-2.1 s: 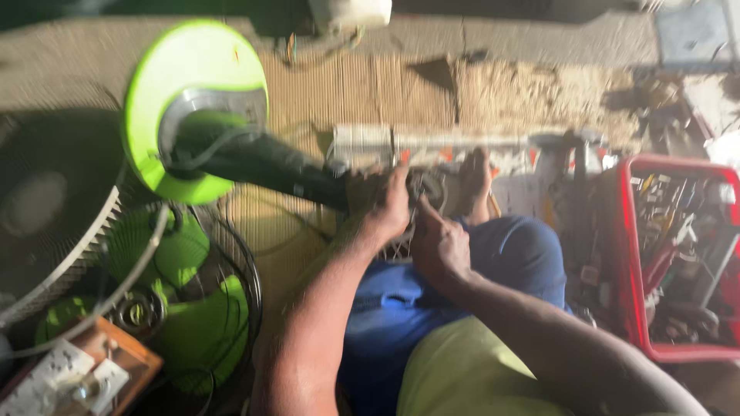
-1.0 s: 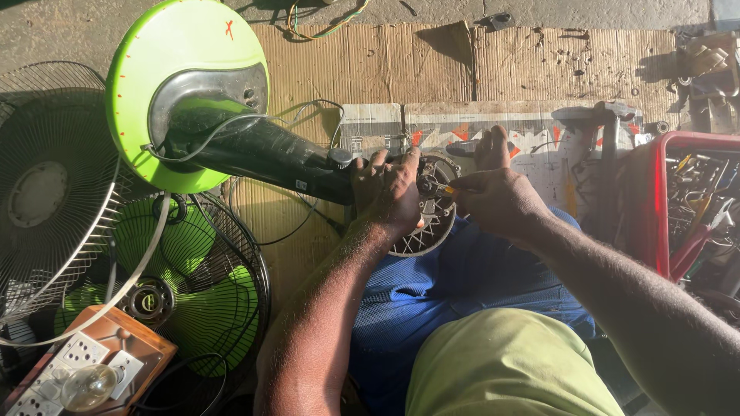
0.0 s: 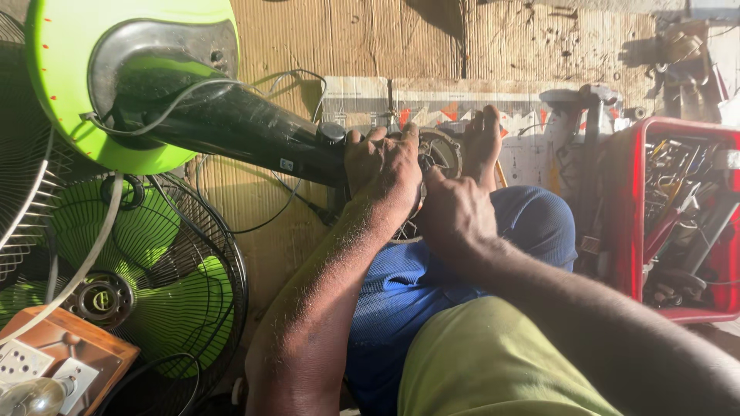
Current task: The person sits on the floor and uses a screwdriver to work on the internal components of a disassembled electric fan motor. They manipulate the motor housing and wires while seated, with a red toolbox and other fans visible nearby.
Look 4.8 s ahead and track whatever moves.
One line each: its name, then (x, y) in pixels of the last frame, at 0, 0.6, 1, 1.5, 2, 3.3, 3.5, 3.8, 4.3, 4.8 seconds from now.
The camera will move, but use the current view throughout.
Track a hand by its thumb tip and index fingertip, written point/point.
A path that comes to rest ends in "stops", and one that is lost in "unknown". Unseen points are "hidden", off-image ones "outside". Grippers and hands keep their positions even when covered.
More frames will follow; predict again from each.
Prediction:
left hand: (416, 164)/(406, 123) (411, 154)/(411, 127) (410, 166)/(409, 130) (409, 154)/(407, 130) (411, 165)/(406, 128) (410, 153)/(409, 136) (409, 158)/(408, 134) (410, 153)/(420, 136) (398, 156)/(412, 128) (397, 162)/(416, 128)
right hand: (426, 202)/(432, 194) (462, 189)/(458, 173) (450, 159)/(446, 159) (436, 181)/(428, 172) (434, 186)/(426, 171) (446, 182)/(426, 167) (433, 182)/(428, 182) (459, 194)/(449, 185) (455, 191)/(444, 174) (433, 197)/(423, 173)

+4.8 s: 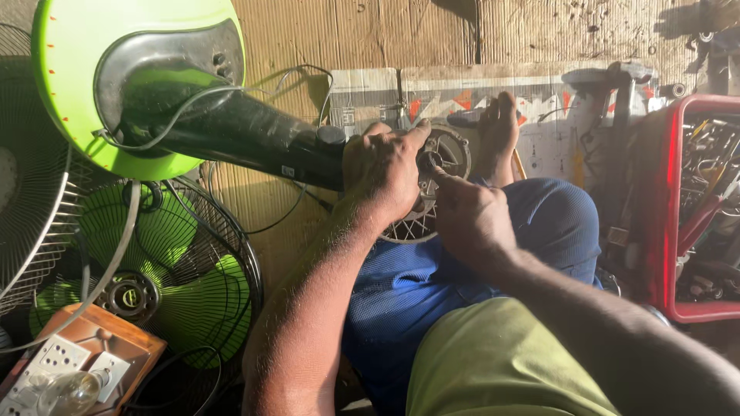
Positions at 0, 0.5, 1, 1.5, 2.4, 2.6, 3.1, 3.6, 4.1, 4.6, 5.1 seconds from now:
yellow-handled screwdriver: (435, 168) (432, 161) (444, 166) (455, 170) (449, 174) (442, 174) (440, 178) (434, 181) (446, 172) (457, 167) (445, 163)
left hand: (404, 159)/(422, 123) (407, 168)/(421, 128) (400, 163)/(419, 123) (401, 145)/(416, 123) (395, 171)/(414, 128) (393, 169)/(412, 128) (391, 170)/(412, 129) (390, 174)/(410, 130) (392, 174)/(409, 125) (388, 142)/(409, 130) (415, 190)/(415, 129)
right hand: (441, 194)/(430, 170) (437, 192)/(432, 163) (432, 186)/(429, 158) (459, 184)/(455, 160) (455, 185)/(466, 170) (447, 186)/(467, 179) (447, 193)/(461, 194) (439, 182)/(449, 206) (454, 181)/(452, 180) (458, 175)/(453, 156) (458, 166)/(448, 173)

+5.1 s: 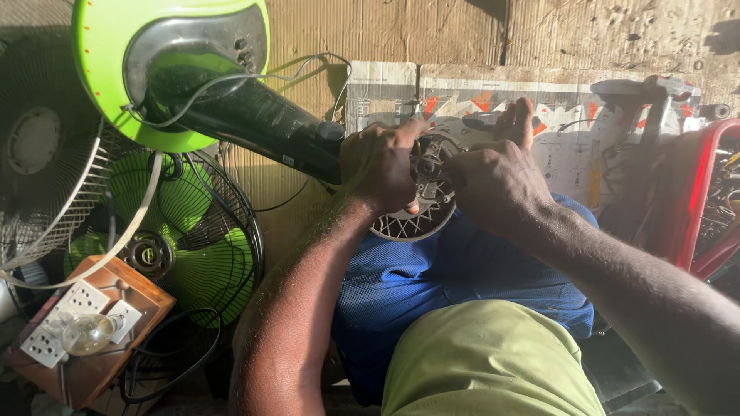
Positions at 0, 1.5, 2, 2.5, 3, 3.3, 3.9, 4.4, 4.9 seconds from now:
table fan with green base and black column: (254, 119) (267, 137) (240, 112) (264, 118) (264, 115) (284, 123) (307, 61) (314, 52) (309, 81)
yellow-handled screwdriver: (445, 166) hidden hidden (447, 190) (465, 154) (477, 129) (506, 71) (504, 74) hidden
copper stator coil with wires: hidden hidden hidden hidden (279, 273) (279, 273) (279, 273) (279, 273) (292, 281)
left hand: (414, 190)/(420, 130) (377, 161)/(402, 129) (373, 163)/(400, 132) (409, 205)/(404, 139) (439, 170)/(419, 66) (459, 141)/(452, 52) (257, 266)/(282, 263) (255, 267)/(256, 276) (287, 267)/(285, 275)
right hand: (457, 172)/(447, 177) (400, 227)/(404, 198) (426, 205)/(413, 186) (434, 198)/(428, 188) (439, 168)/(427, 159) (481, 143)/(468, 136) (456, 91)/(462, 79) (454, 89)/(461, 81) (440, 102)/(450, 81)

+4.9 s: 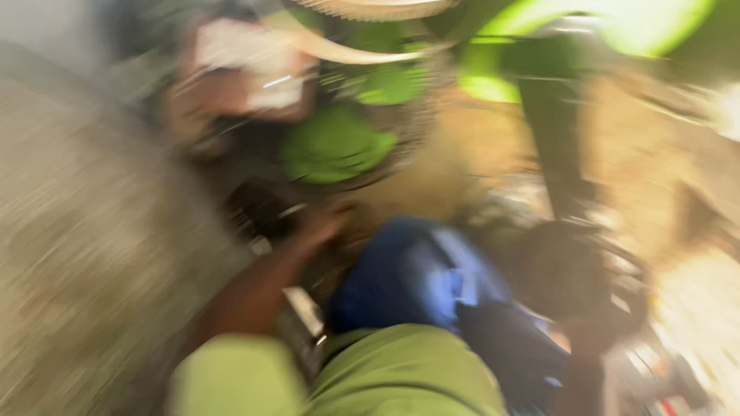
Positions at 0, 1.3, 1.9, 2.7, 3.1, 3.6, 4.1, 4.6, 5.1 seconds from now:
table fan with green base and black column: (555, 144) (471, 131) (480, 150) (368, 248) (369, 270) (358, 266) (350, 265) stops
yellow-handled screwdriver: hidden hidden (603, 308) (587, 236) (591, 233) (589, 267) (578, 313) (567, 300) (569, 299)
copper stator coil with wires: (356, 222) (607, 407) (633, 405) stops
left hand: (355, 208)/(339, 208) (481, 78)/(436, 88) (489, 115)/(483, 110) (340, 244)/(343, 233) (450, 342)/(434, 327) (517, 277)/(502, 266) (523, 272)/(513, 245) (525, 279)/(514, 258) (524, 280)/(517, 260)
right hand: (621, 264)/(636, 261) (609, 397)/(596, 410) (576, 312)/(577, 304) (561, 266)/(566, 249) (557, 262)/(561, 248) (559, 285)/(566, 274) (589, 339)/(581, 314) (573, 314)/(567, 300) (576, 311)/(575, 303)

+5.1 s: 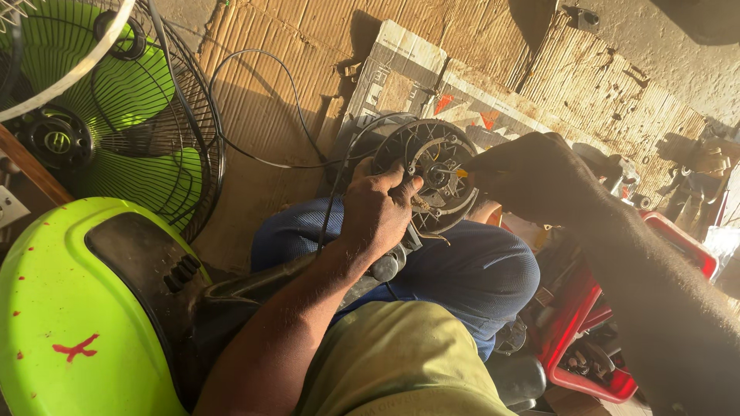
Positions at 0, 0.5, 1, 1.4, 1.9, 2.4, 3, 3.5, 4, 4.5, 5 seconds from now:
table fan with green base and black column: (254, 298) (246, 301) (248, 295) (248, 295) (239, 299) (240, 289) (236, 296) (228, 298) (230, 292) (218, 290) (233, 295)
yellow-handled screwdriver: (461, 173) (454, 179) (456, 188) (452, 177) (451, 181) hidden hidden hidden hidden hidden hidden
left hand: (418, 182)/(403, 165) (417, 183)/(406, 174) (417, 178)/(410, 172) (422, 176)/(410, 171) (418, 176)/(408, 173) (413, 170)/(398, 166) (408, 171)/(405, 134) (397, 185)/(403, 125) (400, 170)/(399, 123) (401, 156)/(401, 113) (443, 233)/(393, 125)
right hand: (471, 182)/(469, 171) (461, 183)/(455, 175) (465, 194)/(454, 179) (461, 180)/(453, 179) (465, 191)/(451, 177) (453, 195)/(444, 176) (464, 188)/(443, 169) (457, 197)/(441, 174) (444, 178)/(434, 166) (437, 172)/(427, 155) (451, 198)/(442, 179)

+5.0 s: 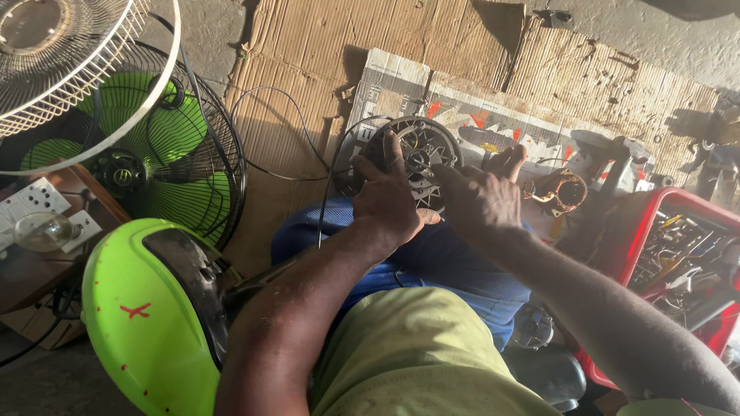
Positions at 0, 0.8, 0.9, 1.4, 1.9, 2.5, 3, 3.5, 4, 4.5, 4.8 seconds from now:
table fan with green base and black column: (254, 287) (233, 283) (325, 281) (338, 283) (330, 276) (321, 295) (327, 296) (333, 301) stops
yellow-handled screwdriver: hidden hidden hidden (427, 198) (427, 190) (431, 174) (430, 166) (435, 170) (439, 175) (437, 173) (432, 168)
left hand: (440, 221)/(382, 129) (439, 195)/(380, 123) (435, 138)/(367, 107) (404, 113)/(373, 152) (426, 108)/(407, 126) (418, 205)/(394, 124) (422, 211)/(401, 126) (428, 190)/(402, 120) (420, 209)/(404, 132) stops
right hand: (445, 188)/(436, 173) (440, 186)/(433, 171) (438, 185)/(433, 174) (437, 204)/(443, 202) (439, 193)/(443, 190) (447, 178)/(437, 168) (439, 170)/(427, 159) (431, 185)/(422, 176) (447, 185)/(443, 171) (444, 180)/(436, 171) (440, 179)/(429, 167)

